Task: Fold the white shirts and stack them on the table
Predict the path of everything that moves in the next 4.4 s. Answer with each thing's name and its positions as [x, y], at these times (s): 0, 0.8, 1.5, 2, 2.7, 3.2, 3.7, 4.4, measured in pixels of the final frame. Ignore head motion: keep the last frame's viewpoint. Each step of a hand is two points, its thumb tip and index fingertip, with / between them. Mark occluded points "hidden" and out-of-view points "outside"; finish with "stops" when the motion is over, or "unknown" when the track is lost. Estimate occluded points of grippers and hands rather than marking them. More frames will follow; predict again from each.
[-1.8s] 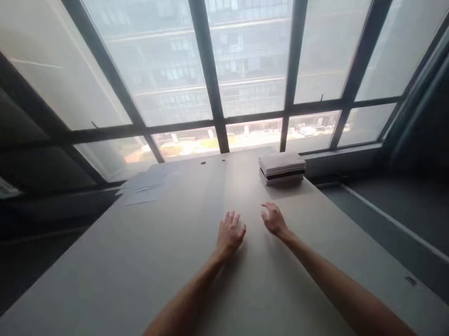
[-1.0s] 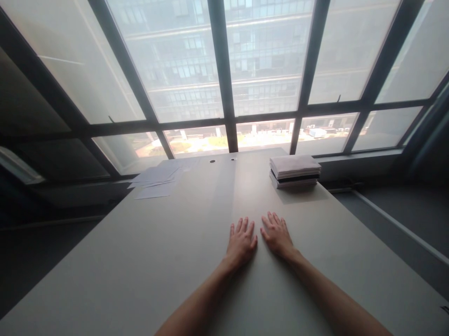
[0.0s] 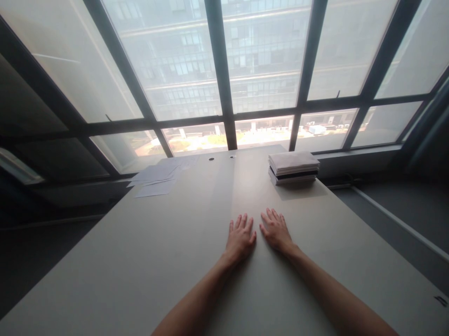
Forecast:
white shirt: [293, 160] [293, 160] [293, 160] [295, 159] [273, 177] [257, 195] [258, 195] [255, 178]
navy shirt: [295, 174] [295, 174] [295, 174] [297, 172] [273, 196] [260, 217] stops
white shirt: [295, 179] [295, 179] [295, 179] [297, 178] [273, 204] [260, 231] [262, 227] [262, 227]
left hand: [254, 233]/[253, 219] [254, 232]/[253, 219] [272, 185]/[264, 178] [279, 186]/[275, 176] [255, 208]/[254, 198] [231, 229]/[232, 223] [242, 214]/[240, 203] [243, 175]/[242, 179]
right hand: [262, 225]/[261, 214] [264, 222]/[262, 213] [317, 181]/[321, 174] unknown

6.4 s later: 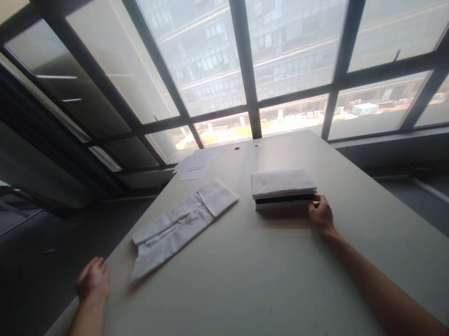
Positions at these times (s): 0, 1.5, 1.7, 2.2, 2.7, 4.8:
white shirt: [184, 226] [167, 251] [175, 236] [165, 241] stops

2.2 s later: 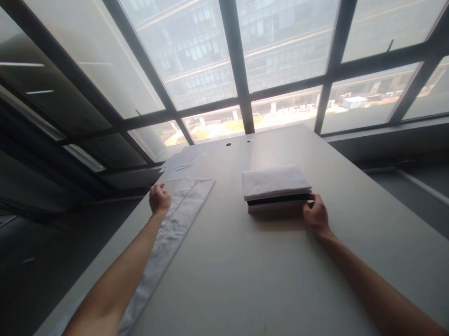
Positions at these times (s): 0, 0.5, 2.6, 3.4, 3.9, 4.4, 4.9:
white shirt: [276, 181] [276, 181] hidden hidden [143, 244] [117, 286] [82, 298]
left hand: [167, 191]/[167, 185] [168, 229]/[166, 218] unknown

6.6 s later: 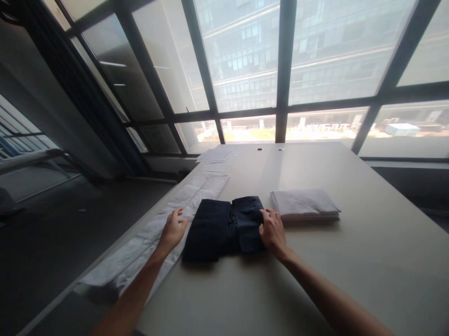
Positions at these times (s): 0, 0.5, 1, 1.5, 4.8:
navy shirt: [224, 227] [229, 226] [155, 210] [221, 179] [221, 179]
white shirt: [305, 203] [305, 203] [305, 203] [305, 203] [198, 215]
left hand: [190, 214]/[187, 208] [211, 222]/[213, 220] [103, 242]/[98, 230] [153, 226]/[156, 220] [173, 203]/[169, 196]
right hand: [263, 223]/[259, 208] [256, 219]/[251, 217] [238, 152]/[236, 152] [260, 206]/[254, 200] [267, 198]/[266, 197]

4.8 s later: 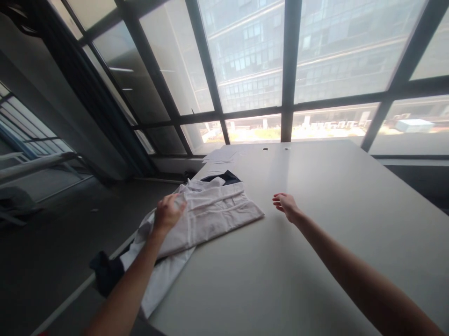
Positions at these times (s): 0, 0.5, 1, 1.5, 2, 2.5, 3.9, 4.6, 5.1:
white shirt: [207, 215] [193, 222] [188, 221] [188, 221] [195, 219] [244, 236] [303, 245] [293, 241] [346, 238]
left hand: [183, 203]/[178, 196] [122, 213]/[116, 200] [279, 230]/[284, 221] [273, 221]/[280, 214] [259, 203]/[262, 205] [348, 265]/[357, 254] [296, 239]/[300, 223] [303, 220]/[308, 211] [331, 230]/[338, 221]
right hand: [276, 198]/[275, 197] [278, 214]/[274, 214] [319, 213]/[313, 207] [323, 221]/[320, 213] [323, 220]/[320, 212] [349, 211]/[339, 207] [320, 225]/[321, 220] [315, 226]/[322, 229] [317, 240]/[321, 245]

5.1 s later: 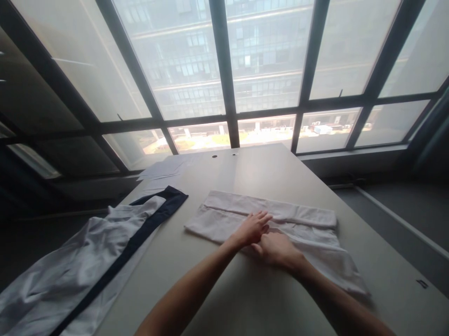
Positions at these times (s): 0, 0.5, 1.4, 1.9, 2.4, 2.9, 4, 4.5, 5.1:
white shirt: [277, 233] [267, 240] [243, 234] [245, 230] [248, 234] stops
left hand: [268, 229]/[273, 219] [244, 233]/[244, 214] [244, 229]/[243, 216] [244, 229]/[243, 216] [243, 229]/[243, 217] [248, 233]/[245, 216] [224, 220]/[222, 210] [219, 205]/[219, 200] [223, 194]/[222, 187]
right hand: [254, 245]/[259, 247] [282, 225]/[283, 230] [255, 233]/[250, 221] [262, 226]/[255, 219] [302, 207]/[303, 210] [272, 222]/[274, 208] [275, 222]/[276, 209] unknown

